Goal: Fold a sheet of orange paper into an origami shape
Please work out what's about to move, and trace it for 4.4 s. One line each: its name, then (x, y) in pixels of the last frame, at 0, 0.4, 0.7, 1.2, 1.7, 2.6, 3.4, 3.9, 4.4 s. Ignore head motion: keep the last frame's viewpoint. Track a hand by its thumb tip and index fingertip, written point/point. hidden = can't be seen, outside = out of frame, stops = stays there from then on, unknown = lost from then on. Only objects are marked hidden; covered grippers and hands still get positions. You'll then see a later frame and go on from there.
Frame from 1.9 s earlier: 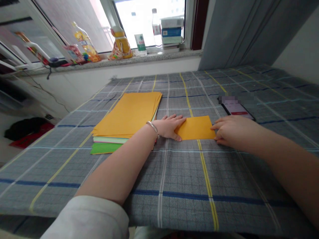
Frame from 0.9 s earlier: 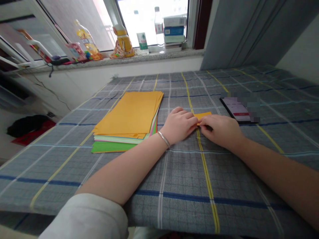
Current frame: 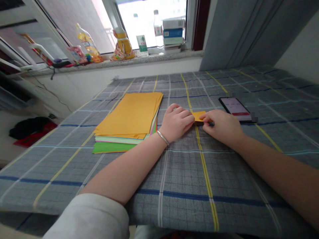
folded orange paper sheet: (194, 117) (193, 110) (193, 113) (196, 118) (195, 115) stops
left hand: (194, 119)/(190, 122) (185, 111)/(182, 115) (191, 116)/(188, 119) (196, 119)/(191, 122) (195, 117)/(191, 120) (190, 116)/(190, 117) (184, 114)/(185, 115) (178, 112)/(178, 113) (177, 112)/(177, 113)
right hand: (206, 121)/(203, 123) (214, 115)/(211, 113) (204, 118)/(200, 117) (203, 119)/(200, 120) (210, 118)/(204, 118) (207, 116)/(206, 117) (207, 117)/(206, 120) (212, 116)/(209, 120) (211, 119)/(210, 123)

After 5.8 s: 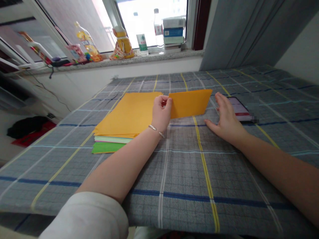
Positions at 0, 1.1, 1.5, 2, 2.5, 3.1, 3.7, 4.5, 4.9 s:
folded orange paper sheet: (188, 104) (195, 125) (192, 119) (191, 120) (191, 126) stops
left hand: (170, 99)/(170, 102) (191, 124)/(192, 118) (184, 111)/(185, 108) (171, 111)/(172, 102) (169, 125)/(174, 118) (187, 143)/(187, 145) (187, 140)/(191, 139) (189, 143)/(196, 140) (188, 143)/(194, 140)
right hand: (205, 120)/(214, 93) (200, 134)/(197, 110) (201, 136)/(196, 137) (203, 138)/(200, 141) (211, 137)/(202, 138) (202, 129)/(207, 132) (201, 128)/(209, 131) (202, 125)/(205, 126) (201, 125)/(205, 126)

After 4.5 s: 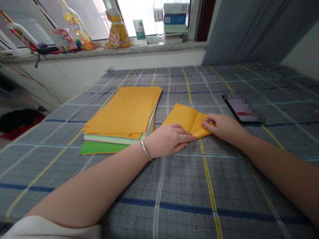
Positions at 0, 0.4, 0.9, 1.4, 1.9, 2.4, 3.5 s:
left hand: (189, 144)/(196, 141) (188, 144)/(195, 141) (178, 142)/(188, 146) (190, 146)/(197, 137) (191, 160)/(198, 137) (188, 158)/(194, 141) (183, 153)/(190, 146)
right hand: (203, 124)/(206, 126) (202, 124)/(206, 126) (202, 125)/(206, 126) (202, 125)/(206, 126) (203, 124)/(206, 126) (202, 124)/(205, 126) (202, 139)/(191, 143)

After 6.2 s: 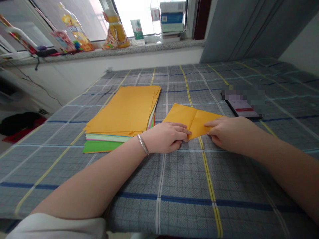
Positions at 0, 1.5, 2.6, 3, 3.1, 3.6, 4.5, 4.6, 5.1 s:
folded orange paper sheet: (192, 121) (193, 121) (193, 117) (194, 115) (195, 115) (191, 116) (188, 113) (187, 113) (190, 113)
left hand: (181, 142)/(188, 145) (181, 141)/(182, 146) (186, 136)/(187, 133) (190, 131)/(184, 133) (190, 131)/(184, 133) (184, 127)/(181, 129) (179, 124)/(177, 127) (179, 124)/(177, 127) (179, 123)/(180, 125)
right hand: (211, 133)/(210, 136) (199, 133)/(196, 134) (192, 137)/(192, 135) (194, 129)/(194, 133) (194, 129)/(194, 132) (203, 122)/(200, 124) (223, 108)/(220, 108) (226, 107)/(220, 106) (206, 119)/(204, 121)

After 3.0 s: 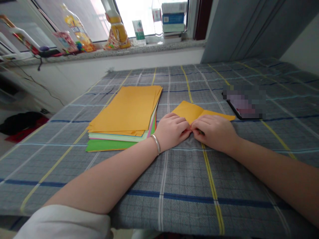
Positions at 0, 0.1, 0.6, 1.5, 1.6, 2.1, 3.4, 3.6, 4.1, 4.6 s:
folded orange paper sheet: (196, 115) (196, 115) (193, 115) (189, 113) (189, 112) (192, 112) (193, 115) (192, 115) (192, 114) (190, 112)
left hand: (191, 130)/(185, 132) (191, 130)/(186, 132) (186, 126)/(182, 129) (180, 124)/(178, 126) (180, 124)/(179, 126) (181, 123)/(182, 125) (184, 128)/(183, 127) (182, 127)/(183, 125) (178, 125)/(179, 123) (185, 123)/(182, 122)
right hand: (195, 129)/(195, 132) (196, 128)/(196, 132) (204, 121)/(202, 123) (225, 108)/(221, 107) (227, 106)/(222, 105) (207, 119)/(206, 121) (204, 125)/(202, 128) (206, 125)/(203, 127) (212, 121)/(210, 125) (209, 121)/(206, 122)

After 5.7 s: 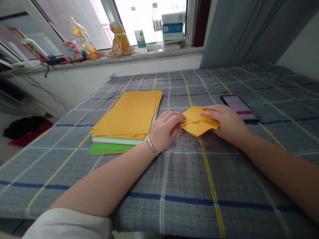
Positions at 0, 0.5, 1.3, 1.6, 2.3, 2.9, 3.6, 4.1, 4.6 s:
folded orange paper sheet: (198, 122) (195, 108) (193, 122) (195, 124) (196, 126) (194, 125) stops
left hand: (180, 122)/(185, 123) (171, 110)/(170, 110) (178, 122)/(177, 112) (183, 129)/(184, 118) (189, 141)/(193, 128) (188, 138)/(191, 123) (190, 138)/(190, 122) (187, 138)/(191, 123) (188, 138)/(192, 127)
right hand: (208, 122)/(200, 117) (215, 108)/(213, 103) (208, 122)/(204, 119) (212, 124)/(205, 125) (223, 130)/(204, 126) (210, 135)/(203, 139) (201, 126)/(206, 130) stops

